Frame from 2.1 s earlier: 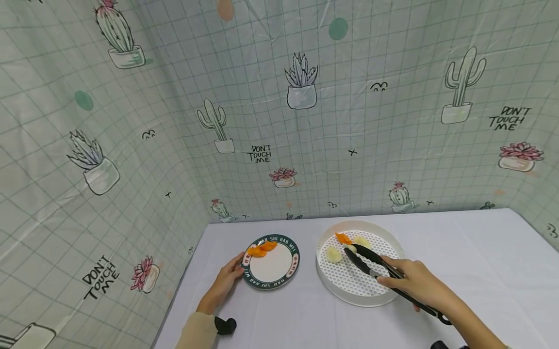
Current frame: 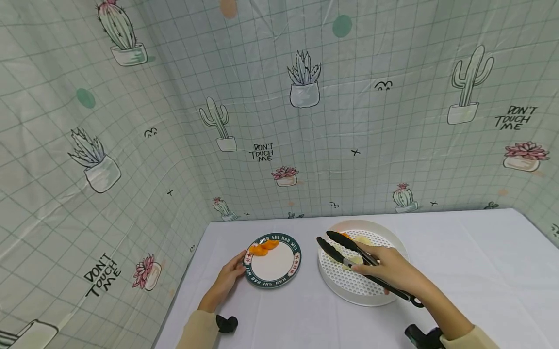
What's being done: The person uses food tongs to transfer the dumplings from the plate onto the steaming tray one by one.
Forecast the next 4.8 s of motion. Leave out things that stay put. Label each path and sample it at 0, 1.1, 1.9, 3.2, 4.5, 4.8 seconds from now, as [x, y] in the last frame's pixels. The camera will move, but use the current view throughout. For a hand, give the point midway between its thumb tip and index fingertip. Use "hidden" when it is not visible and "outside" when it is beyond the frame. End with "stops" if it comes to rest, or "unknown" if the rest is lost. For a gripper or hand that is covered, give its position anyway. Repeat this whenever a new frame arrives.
black food tongs: [369, 269] [308, 255] [302, 253] [301, 254] [321, 261] [331, 263]
orange dumpling: [270, 245] [270, 245] [270, 245] [270, 244] [280, 241] [287, 239]
right hand: [354, 252] [298, 246] [294, 247] [292, 249] [310, 252] [319, 253]

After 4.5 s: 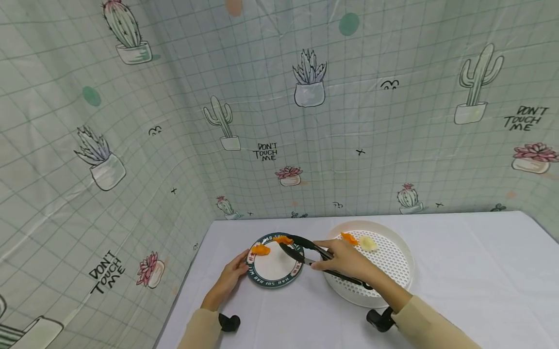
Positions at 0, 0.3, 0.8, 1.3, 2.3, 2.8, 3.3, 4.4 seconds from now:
black food tongs: [324, 262] [334, 263] [364, 269] [393, 271] [425, 279] [430, 282] [427, 281] [403, 264]
orange dumpling: [283, 240] [290, 239] [316, 240] [340, 240] [370, 248] [375, 254] [378, 258] [377, 260]
right hand: [313, 253] [323, 254] [351, 255] [375, 258] [407, 267] [412, 271] [410, 270] [386, 252]

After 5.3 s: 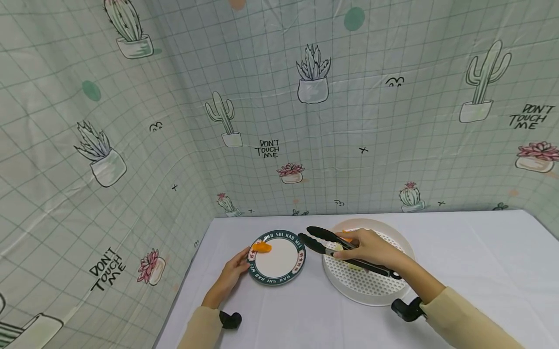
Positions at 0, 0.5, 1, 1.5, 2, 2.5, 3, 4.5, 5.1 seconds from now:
black food tongs: [349, 254] [323, 254] [306, 255] [296, 257] [296, 256] [293, 258] [294, 258] [301, 263] [315, 267]
orange dumpling: [261, 247] [261, 247] [261, 247] [261, 247] [261, 247] [263, 246] [264, 247] [265, 245] [274, 246]
right hand: [335, 243] [313, 245] [298, 248] [289, 249] [288, 248] [285, 251] [285, 251] [291, 253] [304, 256]

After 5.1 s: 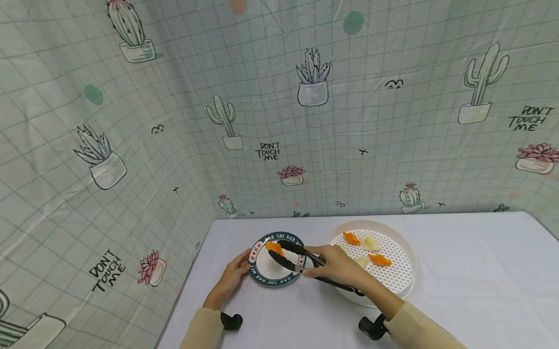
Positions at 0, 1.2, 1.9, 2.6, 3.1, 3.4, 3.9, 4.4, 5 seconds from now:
black food tongs: [315, 269] [372, 273] [405, 289] [428, 295] [436, 295] [435, 295] [435, 295] [433, 294] [424, 296]
orange dumpling: [274, 248] [320, 248] [345, 260] [366, 266] [374, 268] [375, 268] [373, 273] stops
right hand: [305, 258] [355, 261] [385, 275] [408, 281] [416, 281] [416, 282] [416, 281] [414, 279] [408, 279]

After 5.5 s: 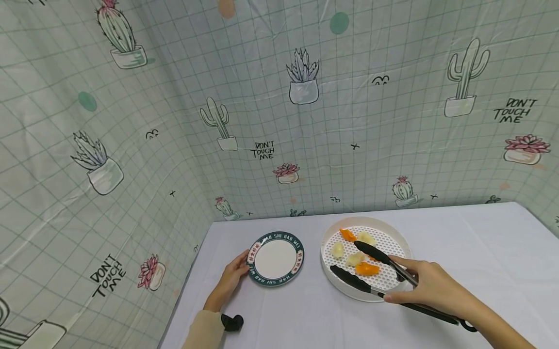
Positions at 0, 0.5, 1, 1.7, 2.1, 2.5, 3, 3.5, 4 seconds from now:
black food tongs: [403, 290] [383, 288] [355, 285] [321, 287] [305, 287] [298, 290] [298, 287] [295, 287] [293, 289]
right hand: [387, 273] [368, 271] [342, 269] [313, 271] [300, 275] [292, 275] stops

